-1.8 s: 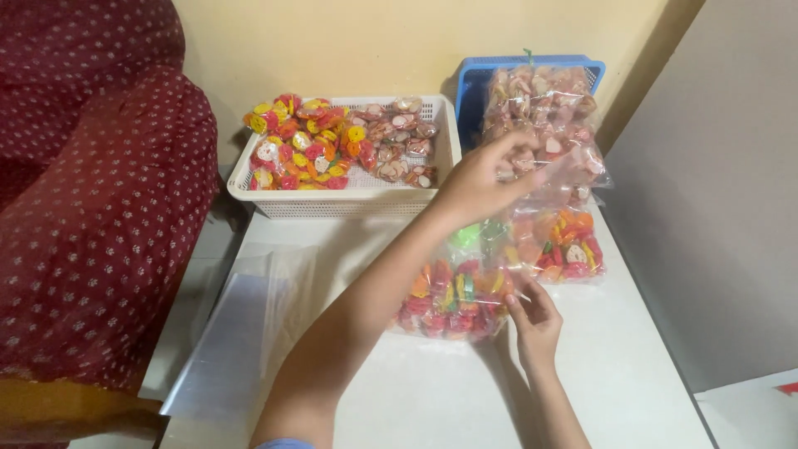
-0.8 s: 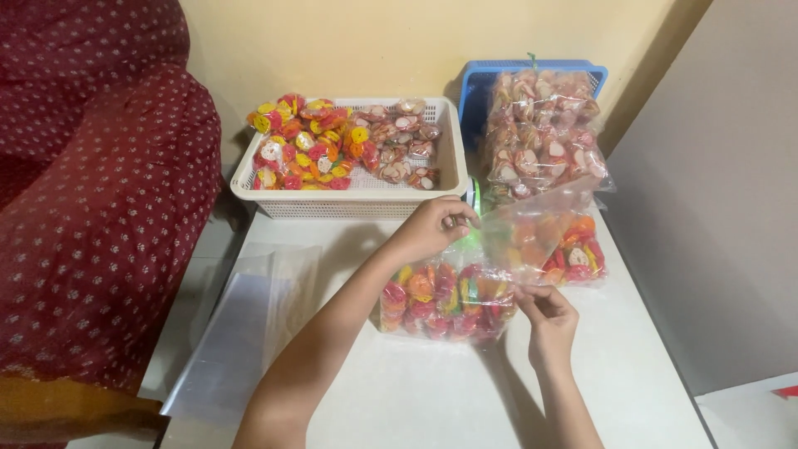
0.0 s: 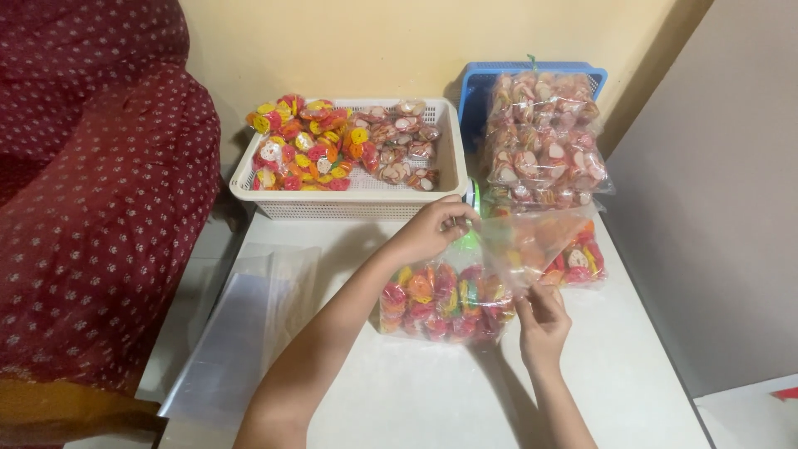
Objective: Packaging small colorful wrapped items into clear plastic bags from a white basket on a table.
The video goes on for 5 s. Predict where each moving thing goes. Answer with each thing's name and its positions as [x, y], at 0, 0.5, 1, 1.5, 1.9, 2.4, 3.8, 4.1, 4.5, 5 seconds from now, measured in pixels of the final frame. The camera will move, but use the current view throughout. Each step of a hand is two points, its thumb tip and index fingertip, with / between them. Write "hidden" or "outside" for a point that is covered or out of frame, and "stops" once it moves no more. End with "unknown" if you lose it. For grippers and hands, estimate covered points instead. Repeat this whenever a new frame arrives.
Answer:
left hand: [465, 229]/[481, 227] [457, 235]/[461, 246] [451, 220]/[467, 228] [446, 316]/[439, 265] [407, 299]/[408, 277] [406, 283]/[409, 262] [409, 304]/[405, 277] [408, 299]/[403, 274] stops
right hand: [518, 295]/[527, 280] [520, 303]/[516, 301] [526, 309]/[516, 310] [524, 304]/[515, 304] [527, 309]/[517, 308] [496, 305]/[506, 291] [442, 207]/[464, 227] [433, 206]/[465, 221] [518, 303]/[504, 259] [507, 299]/[511, 287]

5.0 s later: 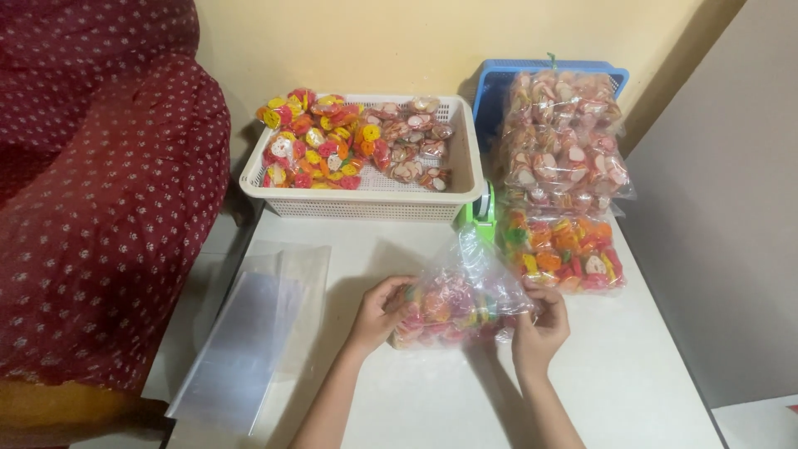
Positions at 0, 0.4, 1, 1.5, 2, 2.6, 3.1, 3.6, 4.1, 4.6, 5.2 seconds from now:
left hand: [415, 304]/[416, 281] [413, 304]/[413, 284] [415, 309]/[416, 288] [418, 308]/[416, 288] [413, 306]/[408, 280] [450, 285]/[446, 247] [442, 279]/[444, 264] [435, 283]/[434, 282] [427, 288]/[425, 289] [461, 298]/[463, 270] [455, 302]/[455, 275]
right hand: [524, 307]/[529, 295] [523, 305]/[531, 304] [559, 303]/[556, 301] [442, 210]/[472, 235] [487, 235]/[490, 222] [464, 287]/[484, 250] [494, 271]/[491, 258] [501, 277]/[493, 275] [503, 280]/[498, 283] [501, 278]/[496, 284] [463, 295]/[475, 276]

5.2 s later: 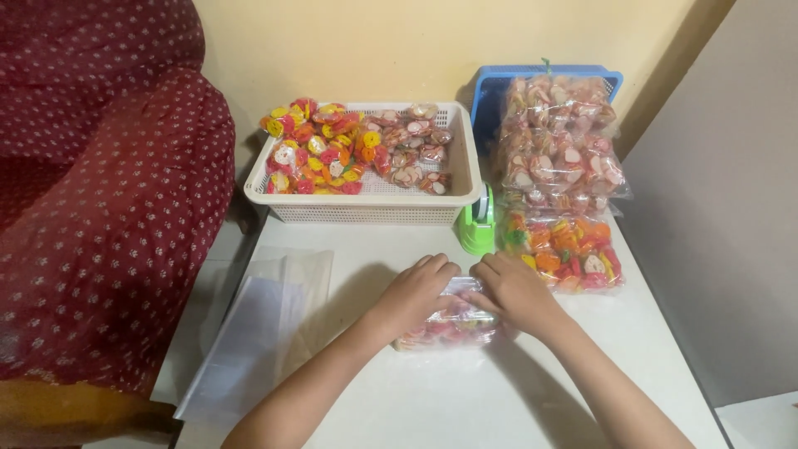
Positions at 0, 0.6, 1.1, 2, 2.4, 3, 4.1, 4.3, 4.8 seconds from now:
left hand: [456, 304]/[455, 277] [455, 296]/[448, 281] [452, 301]/[462, 291] [453, 292]/[449, 296] [444, 303]/[451, 301] [440, 309]/[459, 296] [434, 326]/[435, 312] [459, 329]/[452, 305] [479, 315]/[484, 285]
right hand: [463, 297]/[475, 278] [483, 286]/[492, 284] [472, 304]/[495, 295] [476, 302]/[486, 296] [476, 295]/[483, 293] [490, 296]/[501, 293] [487, 298]/[494, 303] [506, 299]/[495, 296] [493, 295]/[493, 294]

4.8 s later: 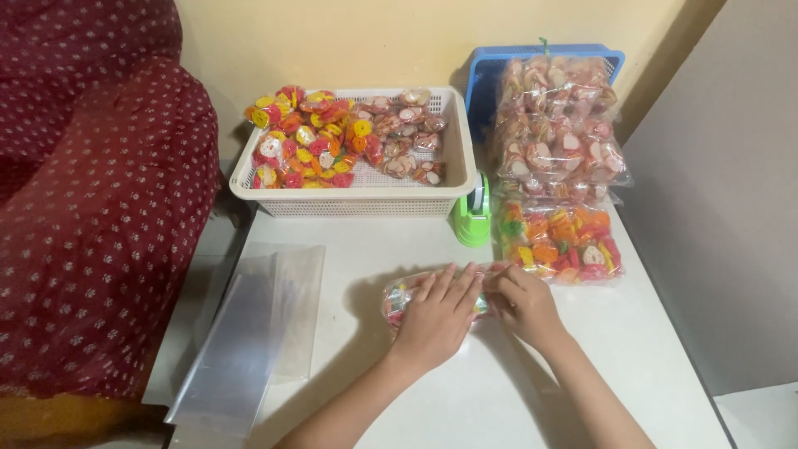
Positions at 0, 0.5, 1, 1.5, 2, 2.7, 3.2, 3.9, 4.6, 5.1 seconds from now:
clear plastic bag of colorful wrapped items: [449, 299] [447, 289] [446, 280] [445, 277] [444, 278] [444, 277] [442, 280] stops
left hand: [474, 311]/[479, 279] [468, 300]/[481, 276] [460, 293]/[475, 272] [457, 289]/[472, 271] [458, 289]/[472, 271] [457, 289]/[472, 270] [459, 290]/[472, 271] [456, 287]/[469, 274] [457, 289]/[468, 275] [459, 292]/[475, 264]
right hand: [489, 289]/[489, 288] [500, 299]/[484, 283] [489, 215]/[492, 210] [478, 207]/[480, 215] [481, 225]/[484, 232] [485, 234]/[491, 223] [480, 245]/[479, 246] [486, 273]/[478, 281] [482, 272]/[483, 303] [482, 274]/[492, 302]

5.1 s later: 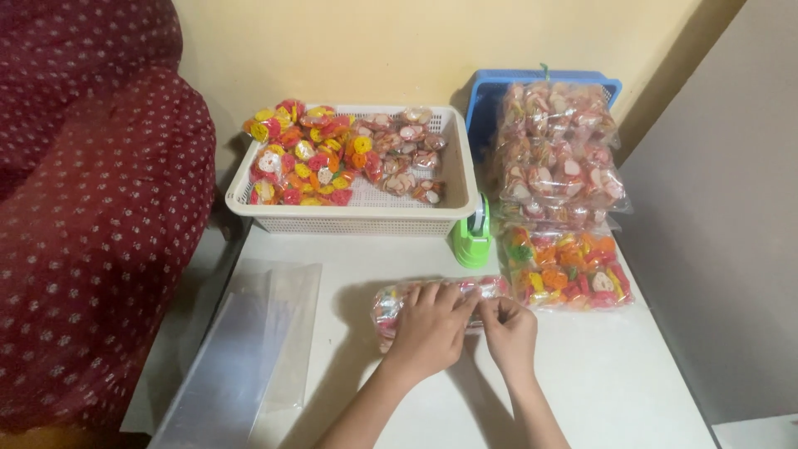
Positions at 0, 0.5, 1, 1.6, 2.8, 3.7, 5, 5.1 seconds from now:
left hand: [461, 318]/[477, 290] [460, 317]/[477, 285] [460, 305]/[468, 272] [409, 308]/[413, 287] [389, 325]/[403, 301] stops
right hand: [483, 299]/[493, 328] [481, 300]/[493, 327] [490, 316]/[506, 340] [456, 296]/[460, 258] [477, 228]/[478, 231] [486, 256]/[486, 243] [480, 252]/[489, 241] [494, 251]/[488, 250]

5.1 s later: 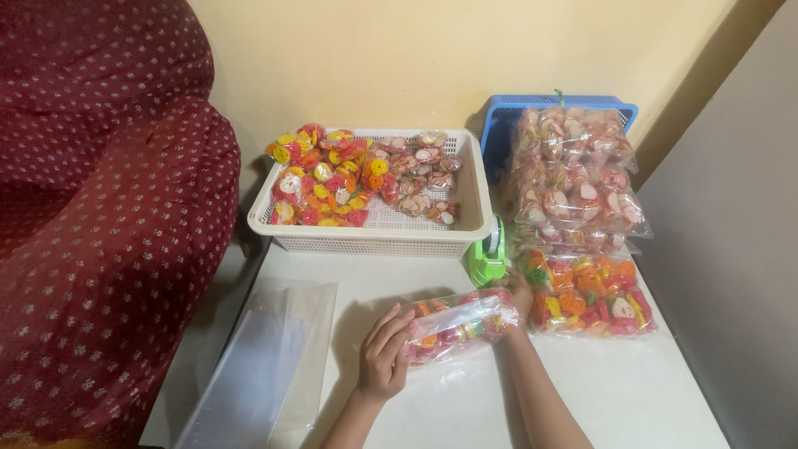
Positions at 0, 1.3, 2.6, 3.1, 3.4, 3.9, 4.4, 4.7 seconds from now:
clear plastic bag of colorful wrapped items: [454, 327] [458, 324] [469, 325] [456, 313] [457, 316] [445, 341] [427, 342] [426, 346]
left hand: [403, 344]/[416, 326] [410, 354]/[419, 330] [426, 363]/[435, 341] [409, 340]/[419, 320] [403, 339]/[418, 321] [422, 352]/[424, 345] [419, 367]/[414, 379] [402, 318]/[404, 289]
right hand: [509, 275]/[503, 274] [431, 338]/[430, 361] [453, 368]/[450, 376] [426, 336]/[452, 357] [423, 341]/[452, 359] [480, 332]/[476, 330] [454, 311]/[455, 281] [448, 323]/[451, 291]

